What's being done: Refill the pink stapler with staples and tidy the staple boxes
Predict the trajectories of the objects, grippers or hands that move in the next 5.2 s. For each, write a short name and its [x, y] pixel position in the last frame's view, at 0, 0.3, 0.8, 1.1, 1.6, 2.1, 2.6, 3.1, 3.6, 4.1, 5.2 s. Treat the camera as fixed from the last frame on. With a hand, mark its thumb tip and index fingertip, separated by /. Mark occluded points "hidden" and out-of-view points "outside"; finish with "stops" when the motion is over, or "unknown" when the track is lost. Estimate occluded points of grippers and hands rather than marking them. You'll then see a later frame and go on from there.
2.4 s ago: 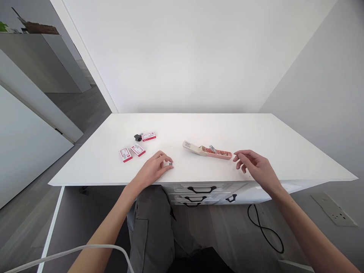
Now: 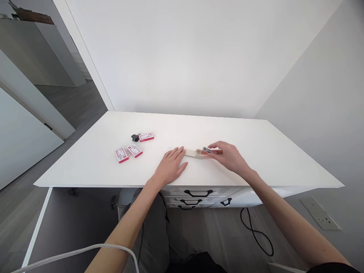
pink stapler: [201, 154] [205, 155] [204, 154] [204, 154] [201, 153] [195, 152] [192, 152] [192, 153] [204, 152] stops
red and white staple box: [122, 155] [122, 155] [122, 155] [122, 155] [122, 155] [122, 155] [122, 155] [122, 155] [122, 155] [124, 154] [186, 156]
red and white staple box: [135, 151] [135, 151] [135, 151] [135, 151] [135, 151] [135, 151] [135, 151] [135, 151] [135, 151] [135, 149] [196, 157]
left hand: [187, 163]/[187, 151] [186, 163]/[187, 151] [186, 163]/[187, 152] [185, 163]/[187, 152] [185, 164]/[187, 153] [184, 163]/[180, 150] [184, 163]/[181, 152] [184, 163]/[181, 152] [160, 156]/[157, 145] [139, 155]/[130, 142] [200, 170]/[194, 141]
right hand: [207, 153]/[208, 151] [214, 155]/[214, 153] [215, 156]/[215, 149] [220, 156]/[222, 149] [204, 147]/[206, 141] [195, 147]/[196, 143] [190, 149]/[191, 147] [189, 154]/[189, 148] [206, 160]/[211, 157] [203, 166]/[210, 150] [203, 164]/[207, 149]

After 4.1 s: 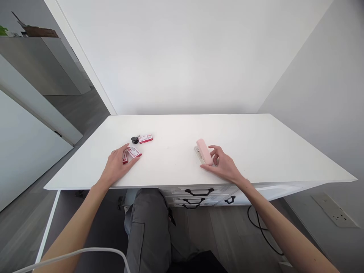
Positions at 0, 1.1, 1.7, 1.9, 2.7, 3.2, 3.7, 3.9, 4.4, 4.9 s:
red and white staple box: [125, 157] [184, 156] [194, 154] [195, 155] [194, 156] [194, 156] [194, 156] [194, 156] hidden hidden
red and white staple box: [134, 152] [194, 156] [194, 164] [194, 164] [194, 164] [194, 164] [194, 164] [194, 164] hidden hidden
red and white staple box: [146, 139] [146, 139] [146, 139] [146, 139] [145, 138] [163, 143] [165, 144] [179, 147] [195, 154] [195, 154]
left hand: [139, 157]/[130, 145] [199, 169]/[191, 140] [189, 146]/[185, 141] [194, 151]/[190, 144] [171, 143]/[169, 137] [165, 152]/[166, 145] [171, 146]/[162, 137] [183, 153]/[177, 137] [198, 163]/[197, 142] [143, 138]/[137, 131]
right hand: [201, 165]/[208, 149] [201, 163]/[205, 148] [207, 154]/[206, 148] stops

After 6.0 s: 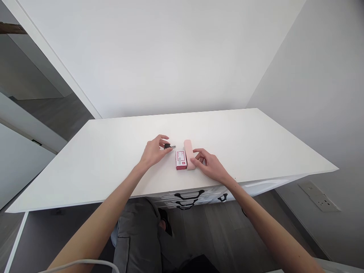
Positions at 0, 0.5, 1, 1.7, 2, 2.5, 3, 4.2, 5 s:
pink stapler: [189, 154] [189, 154] [189, 154] [189, 154] [189, 154] [189, 154] [189, 154] [194, 156] [212, 151]
red and white staple box: [181, 159] [181, 159] [181, 159] [181, 159] [181, 159] [181, 159] [181, 159] [188, 162] [205, 157]
small black and metal staple remover: [168, 146] [172, 147] [175, 149] [180, 149] [180, 150] [180, 150] [180, 150] [183, 152] [199, 147]
left hand: [172, 149]/[169, 141] [175, 149]/[172, 141] [171, 143]/[172, 141] [173, 140]/[175, 143] [161, 147]/[162, 145] [126, 156]/[127, 148] stops
right hand: [191, 159]/[192, 154] [192, 159]/[192, 154] [192, 159]/[192, 154] [192, 159]/[192, 154] [192, 159]/[192, 154] [193, 160]/[192, 159] [143, 171]/[149, 155] [159, 158]/[169, 147] [177, 151]/[186, 142]

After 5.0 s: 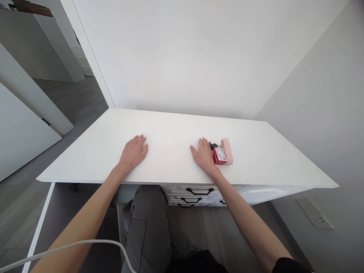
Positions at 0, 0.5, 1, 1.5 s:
pink stapler: [227, 151] [248, 150] [260, 151] [263, 151]
red and white staple box: [220, 155] [242, 153] [253, 153] [257, 154]
small black and metal staple remover: [213, 146] [233, 144] [244, 145] [248, 146]
right hand: [192, 146]/[200, 140] [213, 143]/[219, 138] [224, 143]/[230, 138] [227, 144]/[232, 139]

